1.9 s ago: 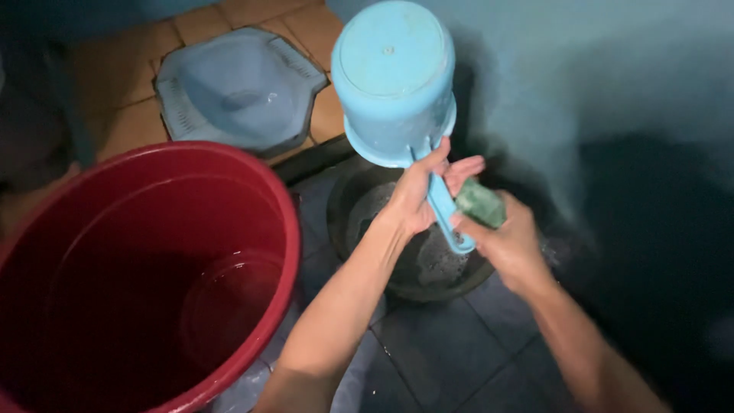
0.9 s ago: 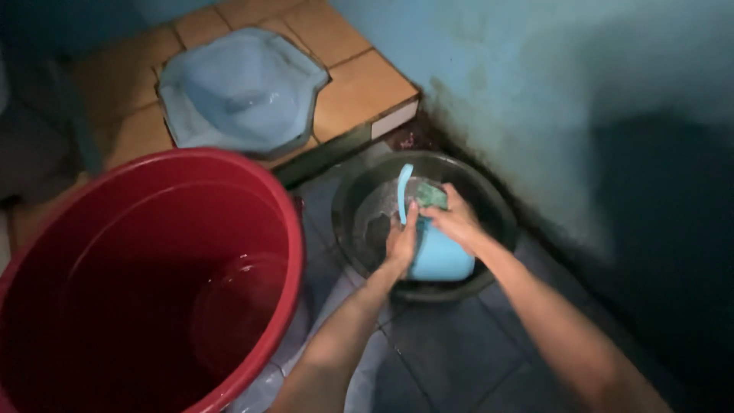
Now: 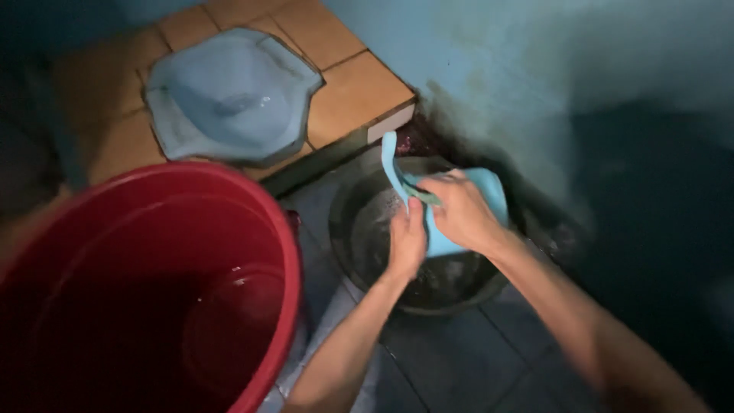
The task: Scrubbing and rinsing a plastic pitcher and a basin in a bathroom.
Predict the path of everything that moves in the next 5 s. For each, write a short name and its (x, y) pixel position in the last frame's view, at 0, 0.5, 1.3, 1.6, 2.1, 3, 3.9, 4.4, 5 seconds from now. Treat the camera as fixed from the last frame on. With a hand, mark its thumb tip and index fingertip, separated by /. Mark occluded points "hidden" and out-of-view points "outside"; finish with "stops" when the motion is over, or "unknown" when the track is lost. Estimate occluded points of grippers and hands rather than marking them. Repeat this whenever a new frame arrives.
light blue plastic water dipper: (468, 210) (473, 191) (475, 180) (483, 172) (473, 172) (438, 194) (443, 211) (445, 216) (439, 213)
green scouring sponge: (421, 190) (552, 176) (493, 203) (471, 214) (478, 212) (492, 210) (506, 180) (509, 179) (482, 202)
left hand: (415, 199)/(428, 201) (434, 202)/(445, 192) (452, 212)/(456, 194) (450, 211)/(455, 192) (439, 220)/(451, 193) (391, 174)/(400, 182) (409, 169)/(414, 184) (408, 173)/(412, 187) (395, 172)/(404, 190)
right hand: (435, 199)/(418, 185) (544, 202)/(565, 169) (461, 208)/(464, 198) (462, 212)/(447, 193) (465, 224)/(454, 196) (506, 223)/(498, 199) (506, 225)/(490, 196) (512, 218)/(493, 196) (489, 245)/(468, 222)

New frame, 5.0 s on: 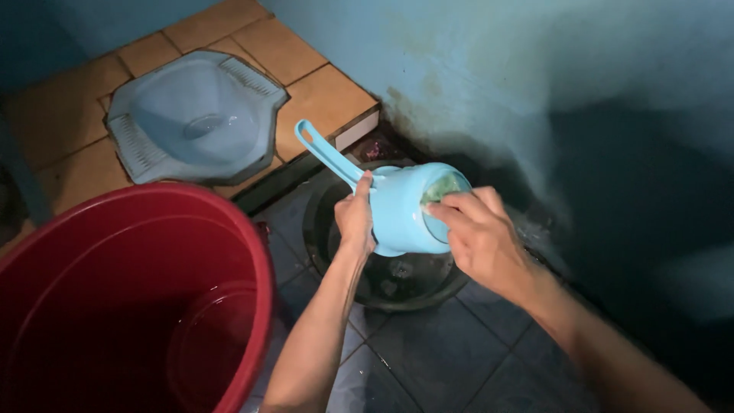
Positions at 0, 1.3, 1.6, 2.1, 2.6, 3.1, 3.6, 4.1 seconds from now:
light blue plastic water dipper: (413, 210) (421, 235) (425, 222) (418, 206) (419, 204) (418, 207) (418, 200) (421, 202)
green scouring sponge: (442, 192) (452, 246) (480, 182) (486, 219) (461, 253) (474, 226) (465, 242) (464, 207)
left hand: (368, 174)/(379, 190) (391, 186)/(394, 200) (387, 179)/(392, 191) (367, 167)/(378, 186) (372, 158)/(377, 187) (372, 160)/(377, 189) (365, 158)/(376, 185) (368, 168)/(385, 181)
right hand: (452, 230)/(430, 211) (465, 274)/(439, 254) (480, 221)/(461, 195) (486, 254)/(474, 229) (475, 263)/(456, 246) (484, 259)/(466, 241) (479, 254)/(456, 237) (479, 228)/(456, 204)

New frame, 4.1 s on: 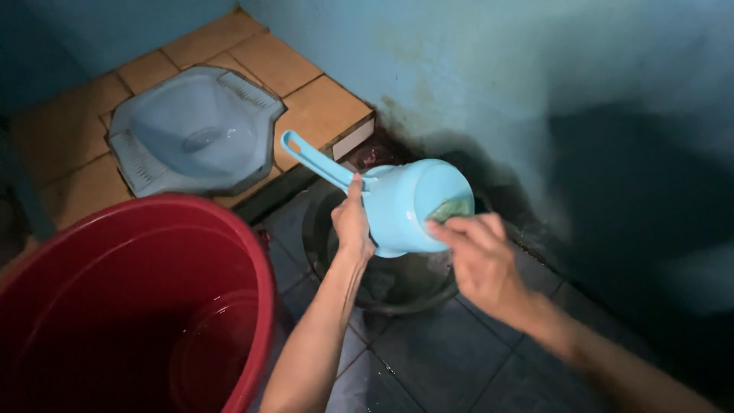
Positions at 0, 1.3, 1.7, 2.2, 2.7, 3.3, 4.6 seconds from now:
light blue plastic water dipper: (411, 208) (402, 204) (403, 195) (413, 222) (417, 226) (422, 216) (412, 177)
green scouring sponge: (451, 211) (463, 211) (477, 221) (448, 215) (464, 192) (493, 193) (460, 190)
left hand: (357, 177)/(374, 189) (346, 176)/(363, 187) (345, 169)/(359, 185) (369, 174)/(372, 199) (377, 175)/(379, 201) (368, 170)/(380, 191) (350, 181)/(373, 185)
right hand: (467, 231)/(443, 209) (475, 247)/(446, 223) (486, 244)/(469, 221) (459, 243)/(439, 229) (468, 240)/(449, 222) (491, 194)/(478, 182) (464, 198)/(455, 184)

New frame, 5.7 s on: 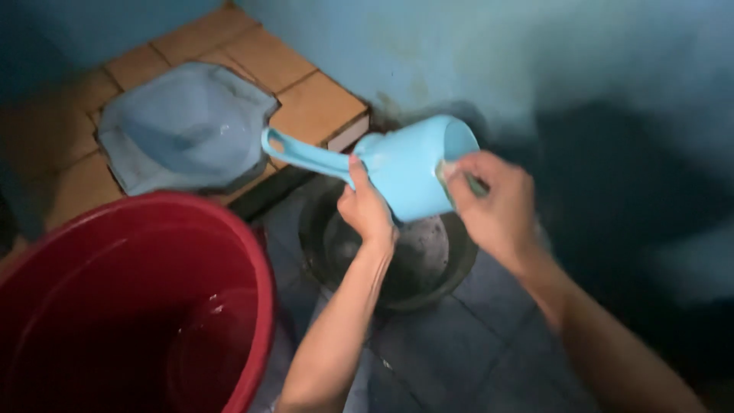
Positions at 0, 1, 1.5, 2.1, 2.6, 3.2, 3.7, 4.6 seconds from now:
light blue plastic water dipper: (413, 170) (433, 213) (420, 215) (430, 203) (418, 190) (424, 192) (415, 183) (419, 177)
green scouring sponge: (459, 178) (488, 140) (485, 167) (505, 190) (497, 184) (481, 162) (533, 189) (516, 180)
left hand: (354, 159)/(374, 166) (403, 188)/(425, 198) (394, 191)/(417, 191) (370, 171)/(389, 186) (351, 159)/(370, 180) (362, 161)/(381, 181) (339, 161)/(365, 171) (349, 160)/(374, 171)
right hand: (450, 174)/(451, 169) (492, 160)/(483, 149) (484, 198)/(464, 186) (497, 213)/(492, 199) (507, 211)/(488, 194) (487, 176)/(481, 170) (520, 198)/(520, 187) (503, 184)/(505, 184)

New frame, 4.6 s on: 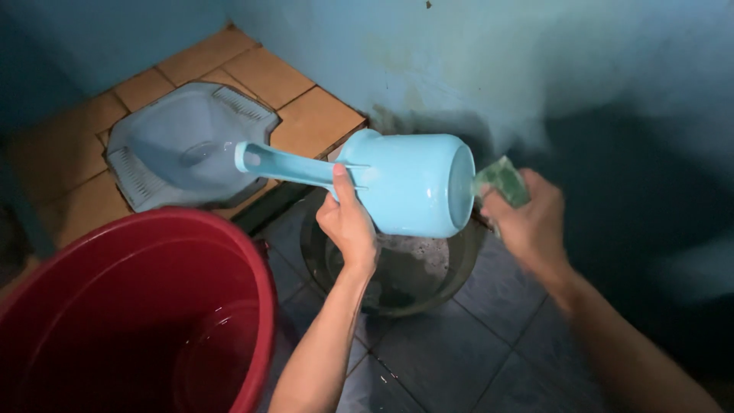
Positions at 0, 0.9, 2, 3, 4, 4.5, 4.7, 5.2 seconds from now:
light blue plastic water dipper: (407, 185) (410, 224) (411, 216) (415, 214) (413, 210) (407, 216) (414, 224) (408, 203)
green scouring sponge: (501, 184) (468, 218) (448, 208) (482, 225) (450, 207) (431, 227) (460, 181) outside
left hand: (338, 170)/(364, 180) (363, 178)/(372, 198) (364, 179)/(377, 195) (361, 183)/(377, 194) (364, 184)/(378, 192) (357, 193)/(371, 200) (364, 197)/(377, 207) (360, 189)/(371, 204)
right hand: (489, 188)/(491, 188) (462, 224)/(461, 204) (435, 222)/(434, 210) (470, 230)/(467, 213) (442, 197)/(453, 184) (432, 219)/(438, 203) (442, 188)/(450, 177) outside

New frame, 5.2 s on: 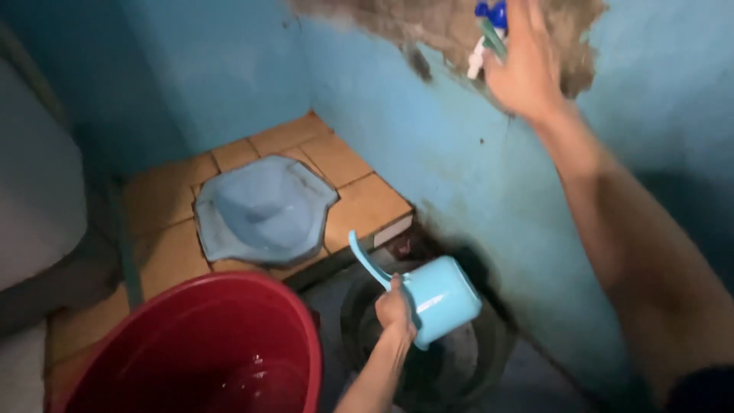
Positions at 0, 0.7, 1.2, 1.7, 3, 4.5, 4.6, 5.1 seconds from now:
light blue plastic water dipper: (438, 299) (411, 210) (410, 219) (408, 217) (415, 180) (436, 223) (434, 258) (420, 229)
green scouring sponge: (493, 40) (437, 141) (438, 158) (430, 157) (438, 144) (447, 145) (446, 177) (443, 193)
dark blue faucet handle: (492, 14) (494, 31) stops
left hand: (394, 279)/(403, 294) (399, 181)/(402, 191) (407, 184)/(413, 191) (412, 183)/(415, 184) (436, 202)/(435, 197) (419, 213)/(419, 210) (410, 218)/(411, 217) (388, 231)/(399, 239)
right hand: (485, 56)/outside (449, 120)/(437, 125) (435, 147)/(442, 147) (429, 143)/(416, 149) (432, 138)/(428, 126) (440, 154)/(435, 157) (440, 173)/(434, 175) (434, 179)/(431, 179)

